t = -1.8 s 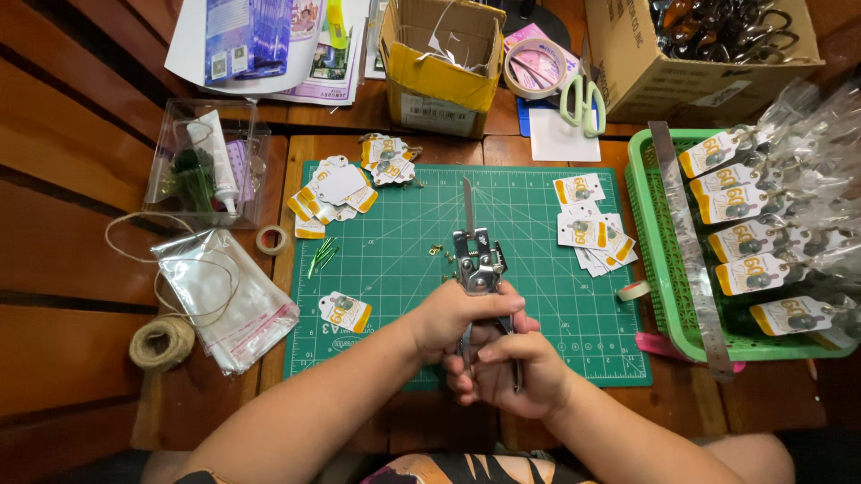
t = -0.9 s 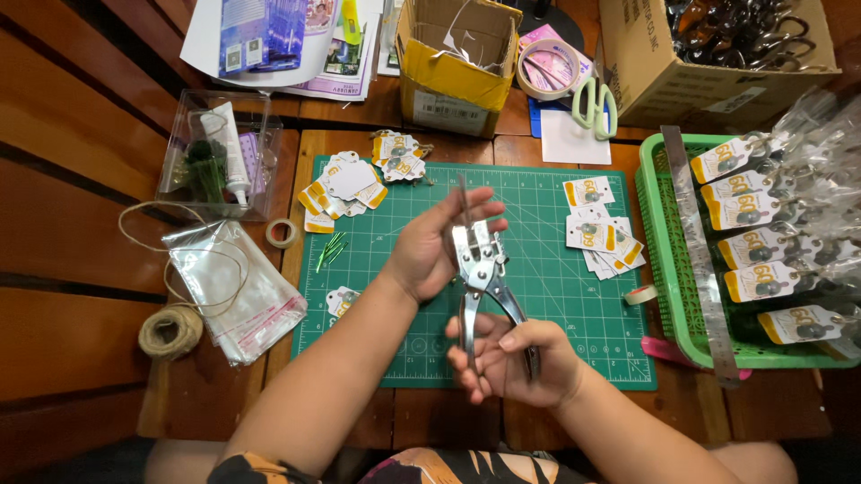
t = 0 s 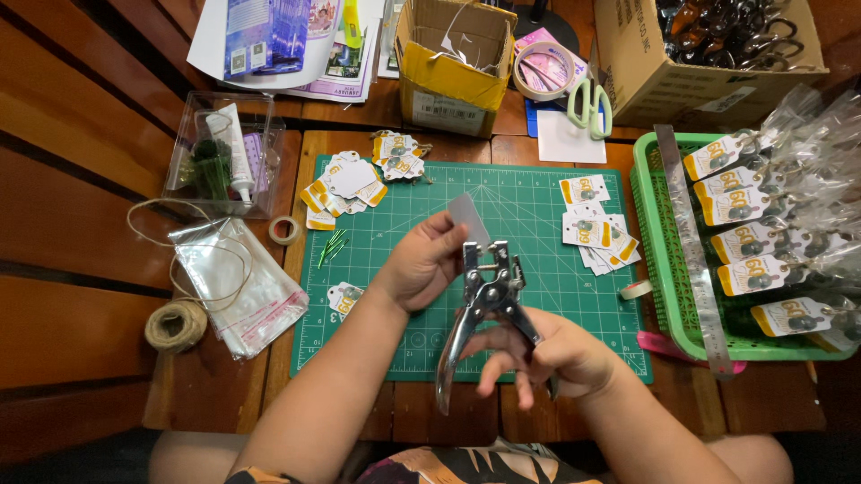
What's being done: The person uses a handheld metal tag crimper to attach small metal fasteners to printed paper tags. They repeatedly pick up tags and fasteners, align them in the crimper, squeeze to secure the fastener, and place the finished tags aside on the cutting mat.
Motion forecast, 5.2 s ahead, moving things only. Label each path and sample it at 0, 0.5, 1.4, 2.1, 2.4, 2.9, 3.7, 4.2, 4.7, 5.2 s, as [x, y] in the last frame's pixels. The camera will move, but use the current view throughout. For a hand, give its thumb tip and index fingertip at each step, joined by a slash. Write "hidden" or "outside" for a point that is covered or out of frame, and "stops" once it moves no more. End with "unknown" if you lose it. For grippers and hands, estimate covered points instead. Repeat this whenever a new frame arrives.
metal crimper pliers: [491, 302] [521, 308] [540, 298] [530, 307] stops
white and yellow printed paper tag: [468, 221] [424, 207] [434, 230] [355, 178] [343, 185] stops
left hand: [464, 227]/[471, 226] [438, 215]/[428, 198] [434, 242]/[425, 234] [361, 206]/[350, 192] [349, 243]/[337, 227] [341, 260]/[330, 252] [335, 263]/[334, 260] [333, 262]/[333, 260] [333, 262]/[332, 260] [339, 265]/[339, 265]
right hand: [531, 359]/[465, 321] [550, 363]/[524, 339] [539, 348]/[517, 293] [518, 358]/[529, 298] [527, 329]/[534, 293] [498, 266]/[505, 267] [473, 260]/[470, 247] [470, 255]/[465, 244] [467, 261]/[473, 256] [479, 157]/[487, 152]

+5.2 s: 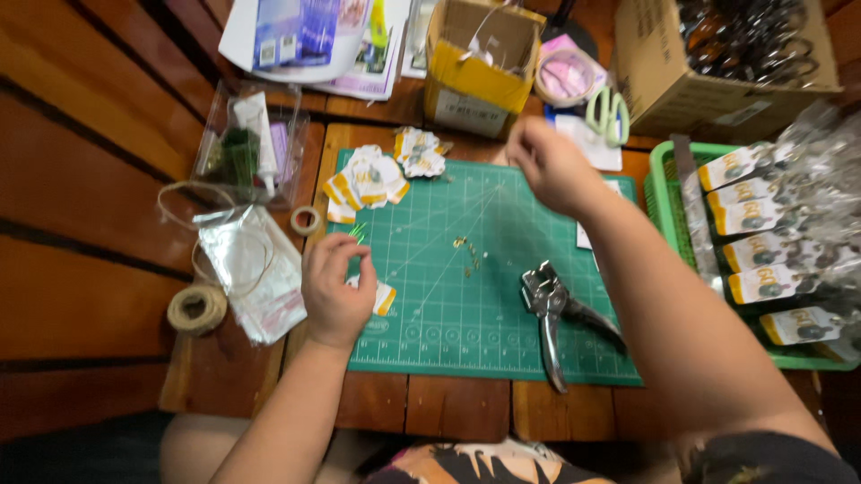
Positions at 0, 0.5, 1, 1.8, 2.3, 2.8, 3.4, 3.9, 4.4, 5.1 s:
left hand: [364, 255]/[366, 254] [359, 260]/[365, 256] [361, 260]/[367, 260] [361, 260]/[367, 259] [361, 259]/[366, 259] [334, 253]/[337, 255] [332, 253]/[339, 252] [331, 256]/[336, 252] [381, 294]/[345, 273] [389, 308]/[353, 281]
right hand: [506, 156]/[513, 152] [532, 33]/[506, 9] [519, 256]/[522, 251] [498, 263]/[504, 259] [490, 259]/[494, 253] [495, 258]/[499, 252] [533, 11]/[527, 18] [527, 128]/[527, 114] [529, 372]/[562, 299] [542, 376]/[585, 285]

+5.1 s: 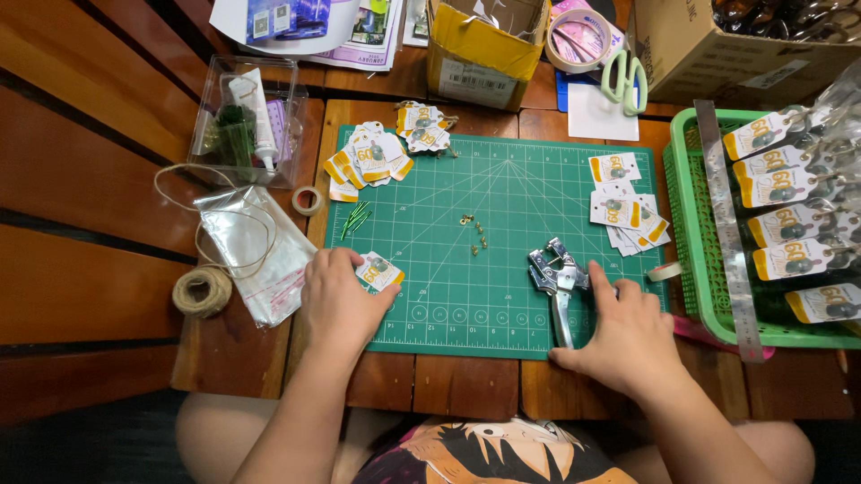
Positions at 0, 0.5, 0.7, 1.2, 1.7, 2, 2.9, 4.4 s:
metal crimper pliers: [565, 280] [565, 281] [562, 281] [608, 254] [607, 152] [589, 129] [582, 138] [578, 144]
white and yellow printed paper tag: [379, 273] [382, 273] [385, 271] [433, 238] [492, 170] [512, 162] [518, 168] [509, 172]
left hand: [393, 288]/[355, 262] [394, 293]/[356, 261] [399, 293]/[361, 258] [432, 244]/[432, 231] [493, 164]/[470, 177] [512, 158]/[501, 166] [509, 161]/[522, 163] [502, 161]/[516, 161]
right hand: [549, 356]/[596, 263] [568, 345]/[576, 261] [575, 364]/[570, 265] [636, 342]/[568, 256] [606, 223]/[648, 118] [617, 187]/[639, 83] [616, 175]/[626, 93] [620, 164]/[625, 101]

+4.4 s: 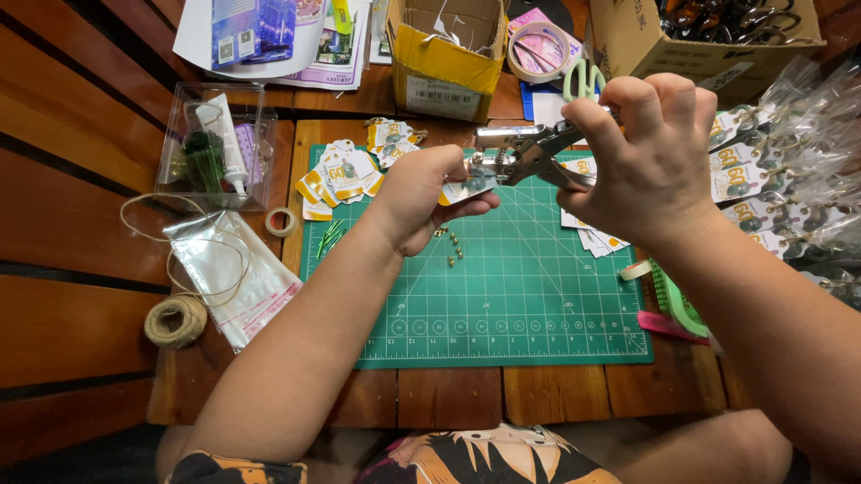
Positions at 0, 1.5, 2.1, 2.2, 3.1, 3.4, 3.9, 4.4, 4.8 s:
metal crimper pliers: [537, 152] [535, 150] [535, 153] [535, 152] [523, 172] [520, 182] [523, 210] [525, 251] [526, 253]
white and yellow printed paper tag: [467, 184] [468, 184] [463, 187] [464, 188] [460, 197] [462, 205] [448, 220] [396, 262] [401, 259]
left hand: [464, 172]/[479, 171] [464, 174]/[478, 173] [458, 175]/[476, 170] [458, 176]/[475, 172] [458, 188]/[464, 185] [460, 201]/[465, 196] [444, 218]/[456, 205] [395, 265]/[400, 247] [396, 265]/[398, 245]
right hand: [578, 169]/[575, 110] [573, 166]/[574, 108] [572, 162]/[579, 115] [573, 164]/[585, 120] [562, 170]/[570, 142] [554, 180]/[565, 146] [529, 247]/[544, 183] [512, 284]/[547, 239] [515, 289]/[548, 245]

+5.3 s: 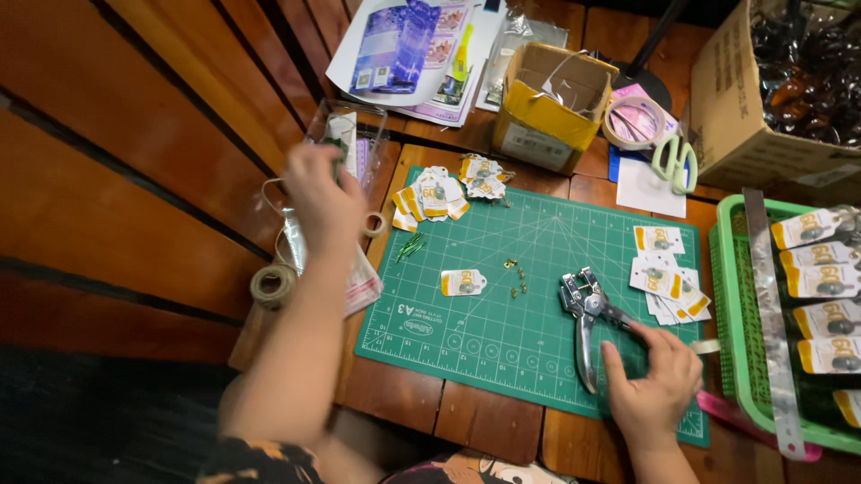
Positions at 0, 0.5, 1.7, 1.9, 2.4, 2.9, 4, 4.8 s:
left hand: [348, 172]/[347, 162] [293, 134]/[294, 138] [552, 321]/[553, 309] [548, 319]/[550, 310] [546, 320]/[547, 306] [545, 319]/[546, 308] [544, 323]/[548, 304] [546, 306]/[533, 323]
right hand: [605, 347]/[630, 325] [614, 351]/[628, 336] [549, 320]/[550, 316] [543, 316]/[543, 319] [542, 311]/[538, 314] [540, 310]/[535, 314] [540, 320]/[539, 322] [546, 314]/[550, 319]

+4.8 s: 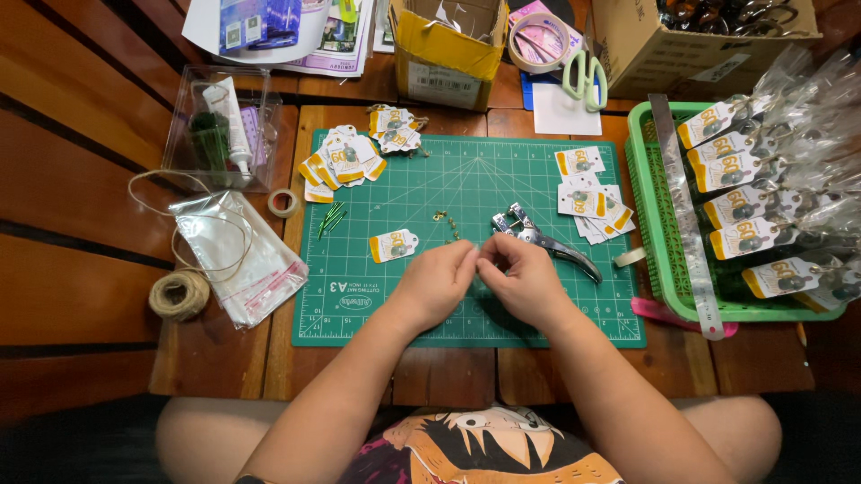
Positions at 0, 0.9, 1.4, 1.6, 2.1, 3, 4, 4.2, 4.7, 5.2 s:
small clear eyelet container: [476, 266] [470, 271] [437, 253] [389, 230] [398, 234] [425, 223] [443, 219] [443, 219] [443, 218] [403, 209]
bunch of small gold eyelets: [447, 222] [447, 222] [447, 222] [447, 222] [447, 222] [450, 223] [427, 211] [425, 212] hidden hidden
left hand: [475, 254]/[467, 273] [496, 293]/[480, 246] [469, 267]/[447, 239] [429, 236]/[403, 216] [434, 239]/[405, 217] [462, 228]/[430, 209] [469, 222]/[448, 205] [469, 222]/[448, 207] [469, 221]/[447, 204] [439, 204]/[411, 190]
right hand: [478, 261]/[482, 265] [487, 265]/[477, 254] [454, 236]/[458, 233] [467, 212]/[456, 198] [468, 252]/[439, 240] [466, 225]/[461, 218] [447, 209]/[442, 207] [448, 208]/[441, 206] [448, 205]/[432, 202] [462, 231]/[449, 215]

